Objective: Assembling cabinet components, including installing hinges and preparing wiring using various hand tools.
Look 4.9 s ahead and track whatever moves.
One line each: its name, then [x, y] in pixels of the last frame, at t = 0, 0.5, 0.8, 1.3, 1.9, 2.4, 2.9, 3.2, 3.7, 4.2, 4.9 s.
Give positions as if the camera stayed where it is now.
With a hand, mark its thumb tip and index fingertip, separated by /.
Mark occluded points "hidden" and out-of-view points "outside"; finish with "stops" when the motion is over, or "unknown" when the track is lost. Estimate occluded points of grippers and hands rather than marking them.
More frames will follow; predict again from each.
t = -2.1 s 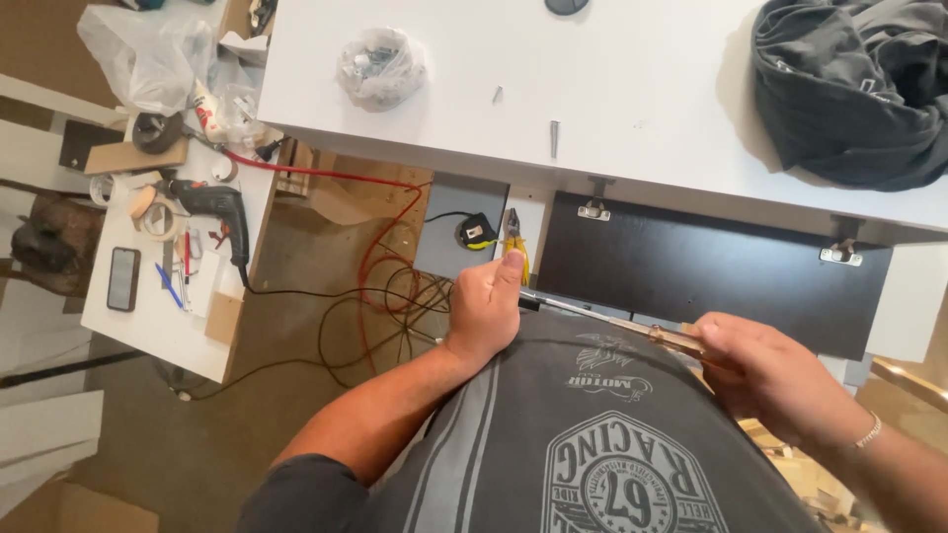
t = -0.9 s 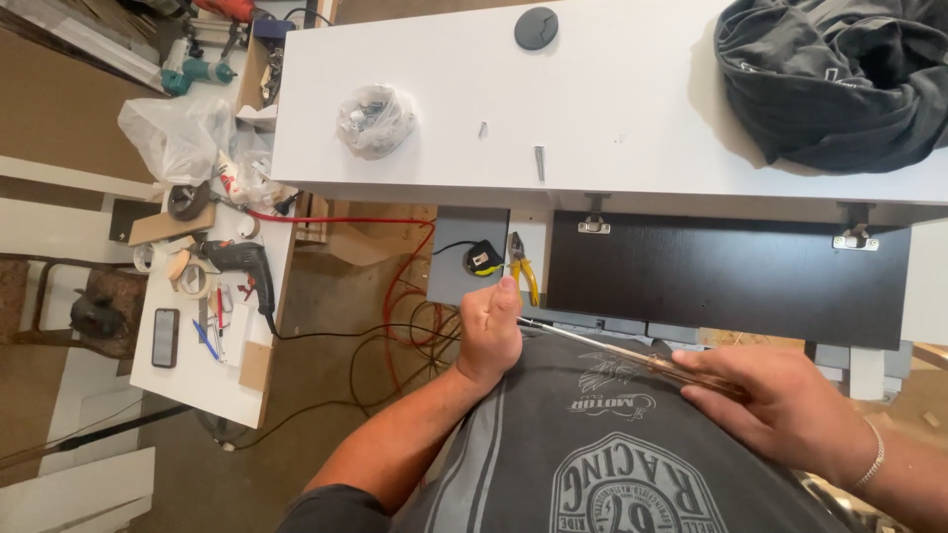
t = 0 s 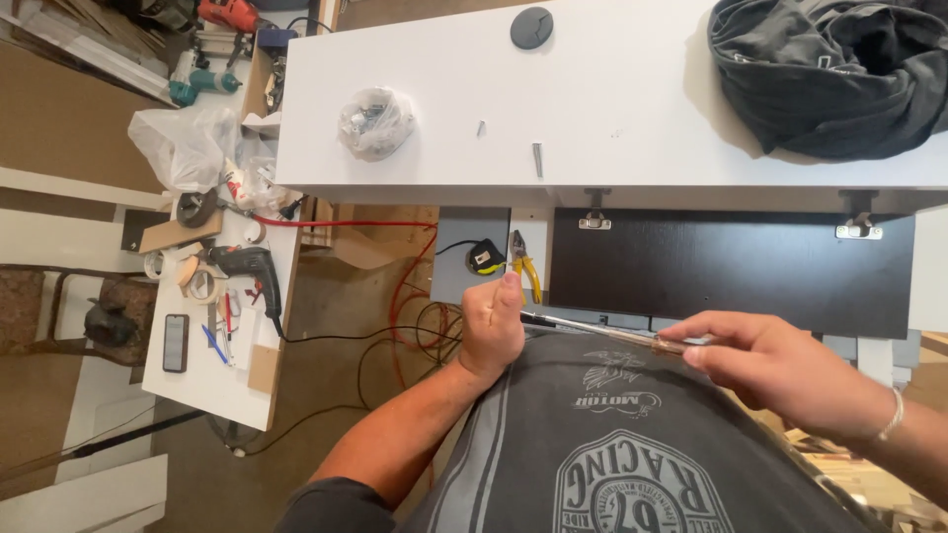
long screwdriver with amber handle: [640, 339] [623, 332] [621, 331] [602, 340] [536, 314] [534, 308] [521, 307] [517, 311] [499, 312] [500, 323] [511, 328]
small black knob handle: [533, 320] hidden hidden hidden [449, 276] [431, 270] [429, 259] [427, 259] [434, 266] hidden hidden
silver handle screw: [527, 314] [509, 298] [509, 296] [493, 306] [457, 288] [443, 271] [443, 259] [441, 261] [445, 270] [437, 280] [443, 281]
left hand: [511, 277]/[505, 323] [486, 260]/[493, 308] [491, 257]/[484, 306] [476, 268]/[473, 315] [448, 263]/[446, 291] [435, 265]/[416, 282] [434, 248]/[424, 273] [433, 246]/[423, 269] [439, 245]/[436, 272] [440, 251]/[417, 288] [439, 251]/[426, 290]
right hand: [691, 352]/[659, 348] [676, 365]/[650, 330] [661, 368]/[646, 322] [643, 368]/[621, 333] [585, 345]/[570, 318] [560, 344]/[560, 323] [549, 343]/[540, 317] [547, 345]/[538, 322] [533, 345]/[521, 329] [543, 357]/[519, 341] [544, 363]/[525, 337]

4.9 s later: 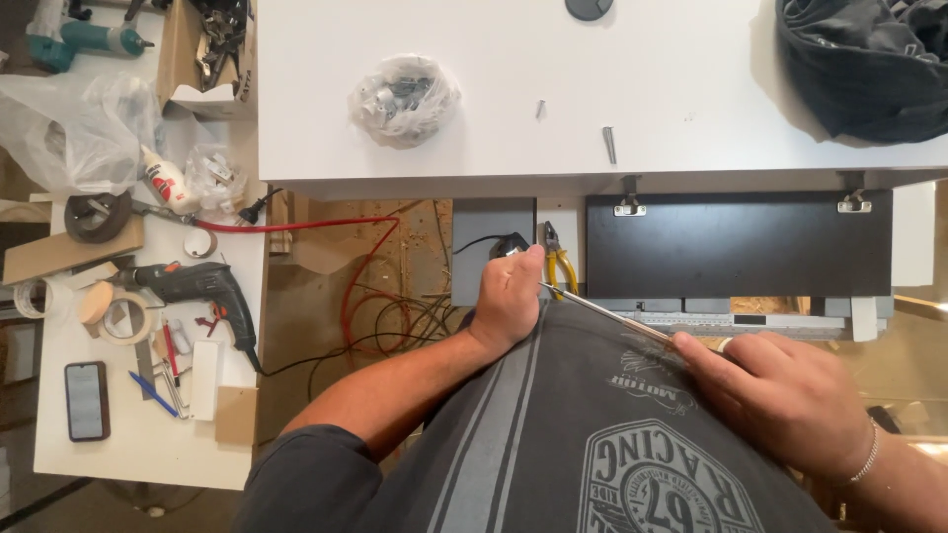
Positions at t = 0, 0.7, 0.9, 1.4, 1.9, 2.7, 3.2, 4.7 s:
long screwdriver with amber handle: [652, 333] [649, 335] [648, 338] [658, 335] [718, 283] [918, 301] outside outside
small black knob handle: hidden hidden hidden hidden [561, 255] [586, 306] [669, 330] [670, 234]
silver handle screw: [545, 286] [544, 285] [543, 285] [554, 283] [574, 255] [598, 300] hidden [666, 216]
black hinged cabinet door: [738, 246] [738, 246] [738, 246] [738, 246] [738, 246] [738, 246] [752, 237] [809, 201]
left hand: [537, 251]/[522, 298] [537, 249]/[520, 291] [536, 250]/[521, 291] [545, 245]/[524, 283] [565, 238]/[566, 258] [588, 301]/[593, 296] [671, 341]/[679, 326] [678, 238]/[676, 220]
right hand: [703, 368]/[683, 343] [684, 377]/[674, 340] [685, 379]/[674, 339] [691, 360]/[668, 339] [704, 325]/[718, 339] [877, 294]/[879, 288] [906, 284]/[902, 276] outside

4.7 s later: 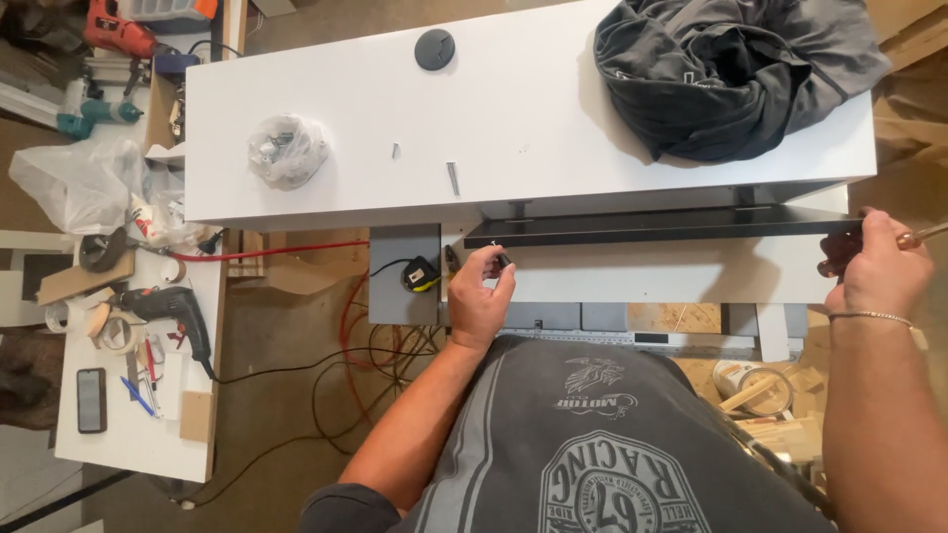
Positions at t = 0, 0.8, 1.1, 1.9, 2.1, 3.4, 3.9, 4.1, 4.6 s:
long screwdriver with amber handle: [907, 240] [903, 234] [901, 236] hidden hidden [574, 302] [587, 354] [600, 356] [613, 354]
small black knob handle: [499, 264] [488, 250] [486, 251] [489, 248] [489, 249] [466, 304] [452, 345] hidden hidden
silver handle screw: [495, 247] [485, 235] [485, 235] [488, 235] [488, 235] [482, 298] [461, 337] [481, 342] [491, 349]
left hand: [509, 267]/[503, 250] [490, 259]/[485, 251] [486, 260]/[484, 251] [489, 259]/[485, 251] [490, 259]/[486, 250] [452, 303]/[473, 296] [452, 332]/[462, 325] [471, 348]/[478, 334] [480, 338]/[491, 348]
right hand: [871, 214]/[870, 221] [871, 211]/[859, 210] [873, 211]/[861, 210] [869, 243]/[842, 256] [877, 242]/[850, 248] [615, 343]/[584, 310] [641, 376]/[623, 356] [654, 357]/[634, 353] [673, 350]/[650, 350]

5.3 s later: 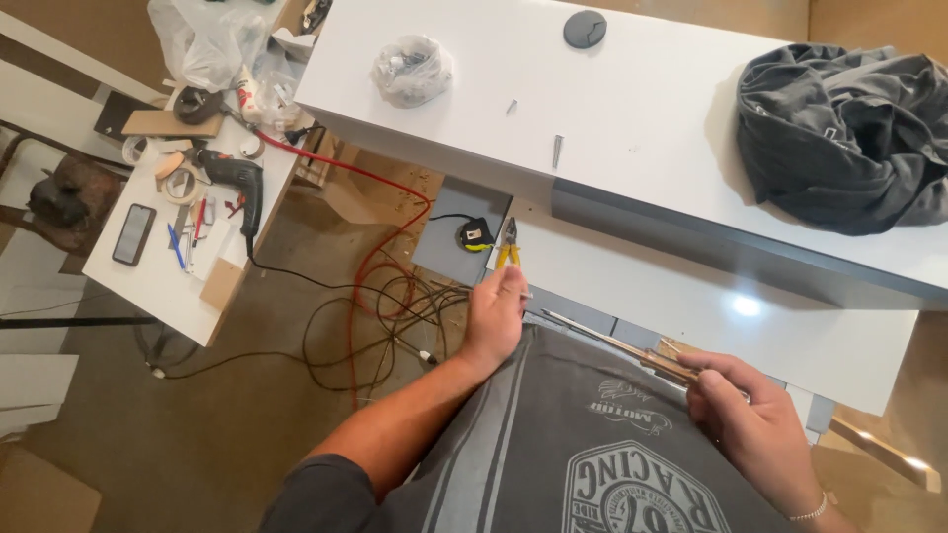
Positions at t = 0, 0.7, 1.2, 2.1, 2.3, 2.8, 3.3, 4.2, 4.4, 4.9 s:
long screwdriver with amber handle: [647, 357] [646, 354] [647, 358] [640, 367] [640, 364] [635, 373] [633, 364] [521, 264] [534, 273] [541, 265]
silver handle screw: [527, 295] [533, 303] [537, 315] [530, 314] [526, 316] [526, 316] [523, 313] [454, 224] [452, 211] [461, 207]
left hand: [511, 268]/[526, 300] [531, 285]/[522, 318] [533, 293]/[519, 326] [521, 284]/[510, 322] [514, 280]/[507, 320] [519, 278]/[506, 320] [518, 274]/[500, 315] [454, 191]/[436, 229] [449, 181]/[438, 219] [460, 175]/[444, 210]
right hand: [707, 374]/[676, 366] [715, 376]/[690, 365] [714, 365]/[682, 365] [716, 380]/[693, 385] [704, 412]/[702, 391] [695, 417]/[668, 398] [689, 399]/[660, 383] [557, 302]/[535, 273] [596, 277]/[563, 286] [595, 278]/[566, 287]

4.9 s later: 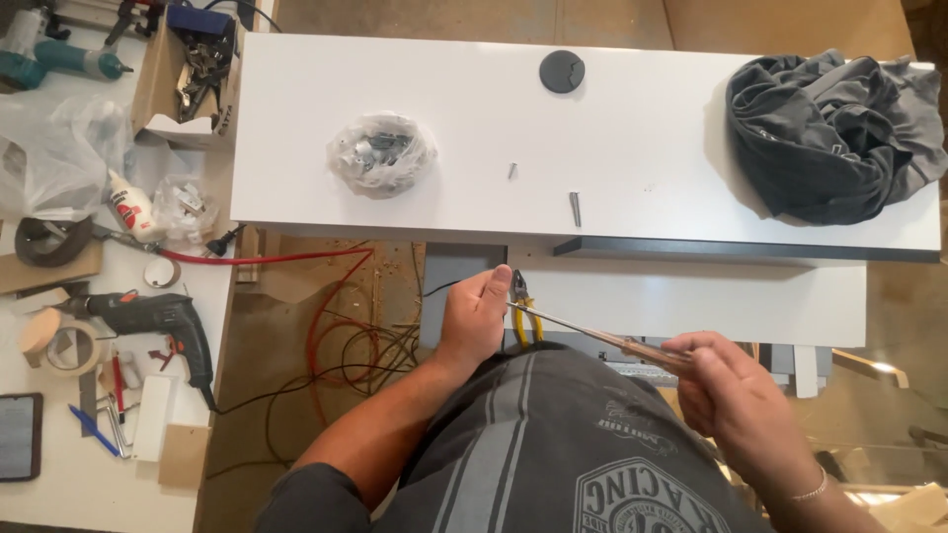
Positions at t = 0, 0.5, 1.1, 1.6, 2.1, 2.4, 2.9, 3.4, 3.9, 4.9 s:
long screwdriver with amber handle: [622, 343] [614, 342] [623, 336] [639, 302] [641, 295] [634, 323] [636, 328] [616, 347] [623, 361] [629, 343]
small black knob handle: hidden hidden [489, 289] [514, 306] [544, 326] [548, 326] [552, 332] [552, 333] [537, 322] [531, 332]
silver handle screw: [514, 305] [508, 291] [518, 301] [546, 301] [568, 330] [567, 332] [574, 334] [569, 334] [570, 339] [563, 335]
left hand: [503, 270]/[492, 311] [496, 256]/[493, 300] [516, 269]/[489, 305] [527, 273]/[535, 312] [557, 336]/[563, 314] [560, 332]/[559, 320] [565, 344]/[567, 320] [571, 364]/[560, 322] [528, 293]/[546, 330] [520, 312]/[550, 341]
right hand: [696, 349]/[661, 362] [667, 382]/[656, 364] [668, 361]/[645, 335] [585, 321]/[566, 329] [576, 316]/[577, 358] [577, 324]/[573, 334] [591, 329]/[581, 340] [582, 331]/[575, 337] [581, 335]/[575, 342] [565, 327]/[563, 335]

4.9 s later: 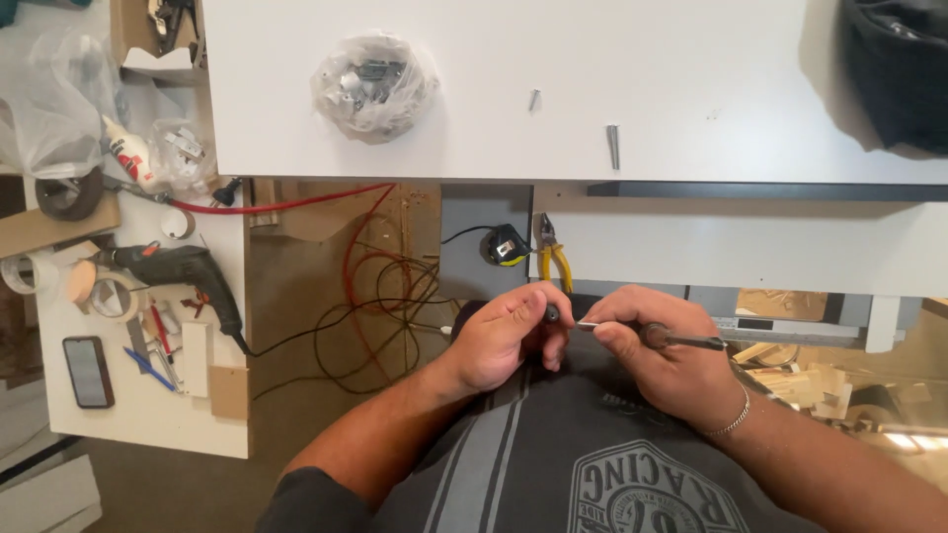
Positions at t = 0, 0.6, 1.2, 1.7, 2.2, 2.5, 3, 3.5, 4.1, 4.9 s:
long screwdriver with amber handle: [667, 339] [751, 251] [689, 260] [684, 261] [674, 274] stops
small black knob handle: [551, 312] [509, 322] [460, 333] [497, 380] [495, 407] stops
silver handle screw: [587, 324] [664, 262] [623, 284] [624, 288] [624, 302] stops
left hand: [539, 290]/[574, 321] [535, 407]/[600, 394] [449, 338]/[467, 322] [489, 389]/[501, 367] [495, 415]/[491, 399] [493, 422]/[489, 405] [491, 419]/[490, 404] [488, 412]/[491, 399] [492, 414]/[491, 400] [499, 417]/[495, 399]
right hand: [589, 316]/[587, 323] [681, 259]/[663, 284] [639, 290]/[642, 300] [640, 293]/[642, 298] [640, 307]/[642, 312] stops

